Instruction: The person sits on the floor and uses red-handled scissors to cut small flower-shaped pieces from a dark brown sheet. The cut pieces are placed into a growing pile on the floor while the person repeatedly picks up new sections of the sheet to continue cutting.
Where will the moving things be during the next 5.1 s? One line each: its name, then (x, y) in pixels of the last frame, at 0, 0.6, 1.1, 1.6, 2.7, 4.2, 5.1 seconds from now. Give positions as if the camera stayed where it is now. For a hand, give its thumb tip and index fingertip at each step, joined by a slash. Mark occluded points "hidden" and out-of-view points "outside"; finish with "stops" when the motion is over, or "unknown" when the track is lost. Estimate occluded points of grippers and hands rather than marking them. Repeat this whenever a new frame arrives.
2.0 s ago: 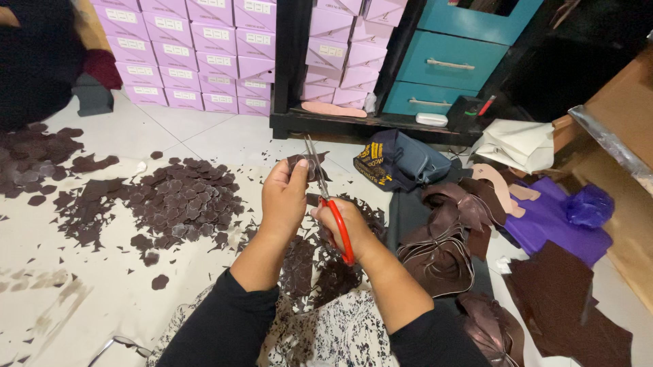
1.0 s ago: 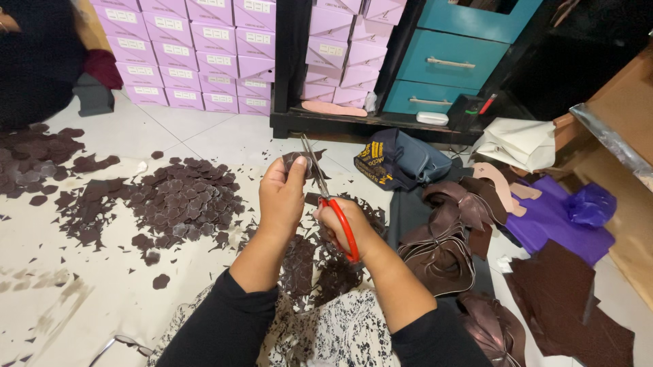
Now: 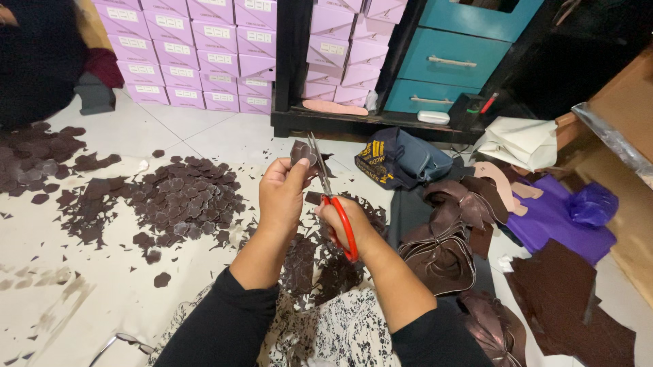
left hand: (303, 161)/(307, 164) (293, 158)/(299, 158) (291, 156)/(297, 159) (292, 156)/(297, 159) (309, 161)/(312, 169) (295, 157)/(295, 159) (302, 164)/(304, 168)

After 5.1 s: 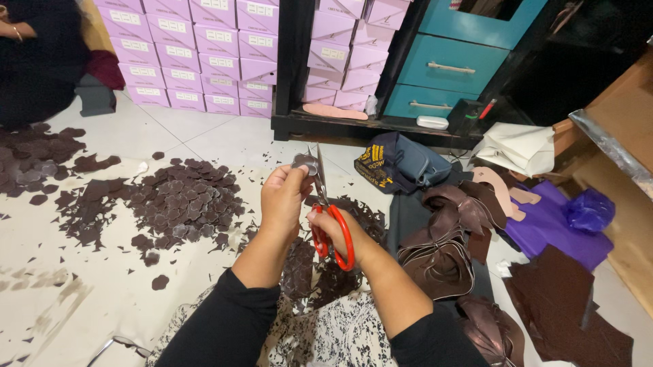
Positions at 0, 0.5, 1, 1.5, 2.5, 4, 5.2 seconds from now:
right hand: (312, 214)/(313, 231) (313, 212)/(320, 231) (311, 214)/(317, 226) (315, 214)/(320, 225) (318, 213)/(323, 221) stops

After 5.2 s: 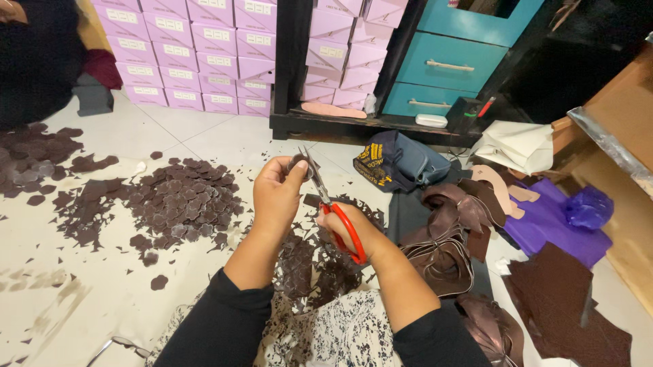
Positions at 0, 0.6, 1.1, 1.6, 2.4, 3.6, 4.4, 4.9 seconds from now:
small dark brown flower cutout: (301, 165) (314, 168) (311, 169) (309, 169) (307, 169) (303, 165) stops

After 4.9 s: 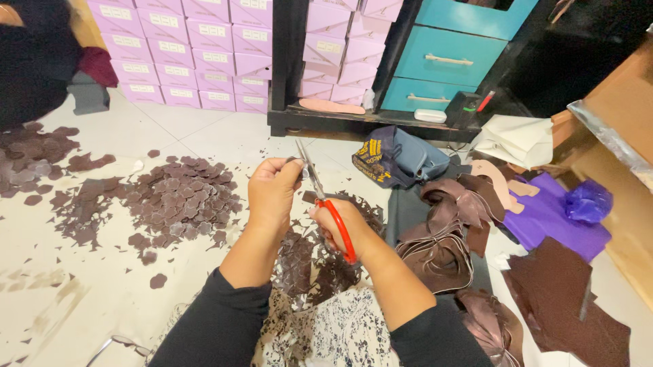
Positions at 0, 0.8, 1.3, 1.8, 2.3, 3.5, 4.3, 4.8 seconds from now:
red-handled scissors: (321, 201) (357, 192) (348, 201) (326, 205) (322, 207) (338, 200) (413, 189) (418, 221)
left hand: (299, 161)/(295, 164) (269, 197)/(272, 193) (226, 246)/(216, 235) outside/(172, 362) (183, 363)/(177, 355) (171, 303)/(170, 296) (291, 169)/(284, 167) (309, 286)/(304, 278)
right hand: (311, 211)/(319, 223) (343, 199)/(353, 220) (334, 212)/(343, 225) (310, 218)/(323, 230) (307, 221)/(315, 231) (319, 211)/(330, 223) (394, 184)/(389, 199) (401, 220)/(396, 233)

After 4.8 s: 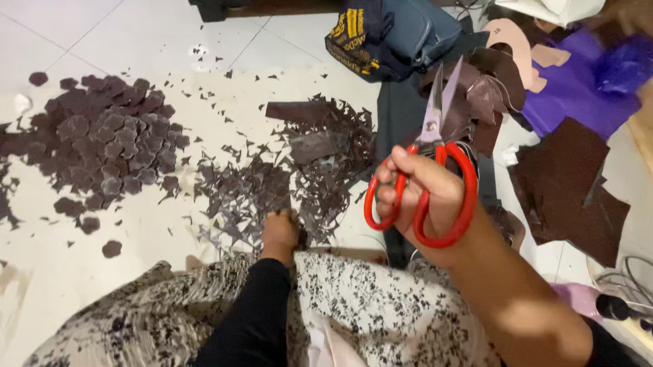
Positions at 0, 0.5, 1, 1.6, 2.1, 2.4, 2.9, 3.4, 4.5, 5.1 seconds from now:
red-handled scissors: (428, 151) (420, 135) (413, 132) (419, 129) (414, 128) (417, 129) (416, 129) (424, 130) (402, 130) (381, 129)
left hand: (298, 217)/(291, 208) (294, 214)/(278, 206) (276, 202)/(278, 190) (331, 187)/(335, 172) (298, 224)/(282, 210) (292, 218)/(285, 207) (314, 224)/(309, 219) (346, 258)/(339, 240) (310, 214)/(305, 210) (307, 176)/(304, 176)
right hand: (403, 152)/(397, 171) (396, 137)/(389, 156) (391, 135)/(384, 155) (395, 133)/(388, 151) (392, 132)/(387, 151) (395, 133)/(389, 153) (393, 133)/(386, 152) (400, 134)/(393, 151) (375, 140)/(370, 159) (352, 138)/(354, 157)

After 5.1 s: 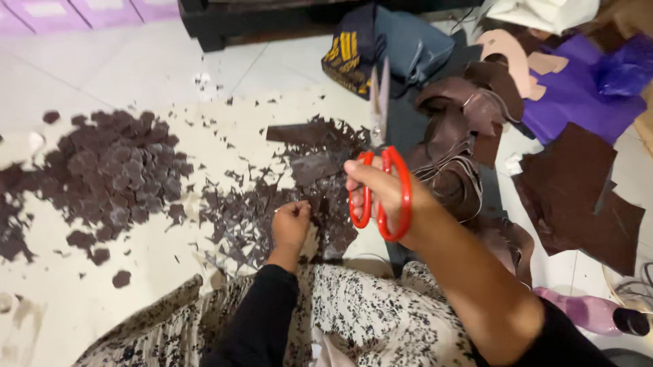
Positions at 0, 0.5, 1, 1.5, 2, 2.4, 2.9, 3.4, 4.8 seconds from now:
red-handled scissors: (379, 155) (359, 129) (342, 131) (319, 149) (312, 150) (322, 152) (316, 153) (305, 152) (307, 150)
dark brown piece with flower outline: hidden (304, 117) (296, 134) (264, 95) (273, 98) (273, 102) (262, 100) (254, 100) (256, 98)
left hand: (310, 197)/(307, 197) (288, 110)/(296, 116) (285, 129)/(285, 126) (249, 99)/(243, 97) (275, 106)/(262, 101) (279, 109)/(265, 103) (270, 110)/(257, 102) (262, 108)/(250, 100) (269, 106)/(262, 101)
right hand: (350, 165)/(354, 183) (329, 139)/(332, 153) (313, 155)/(318, 144) (289, 179)/(292, 171) (292, 178)/(299, 175) (300, 179)/(302, 178) (295, 178)/(305, 179) (290, 167)/(295, 176) (293, 164)/(296, 173)

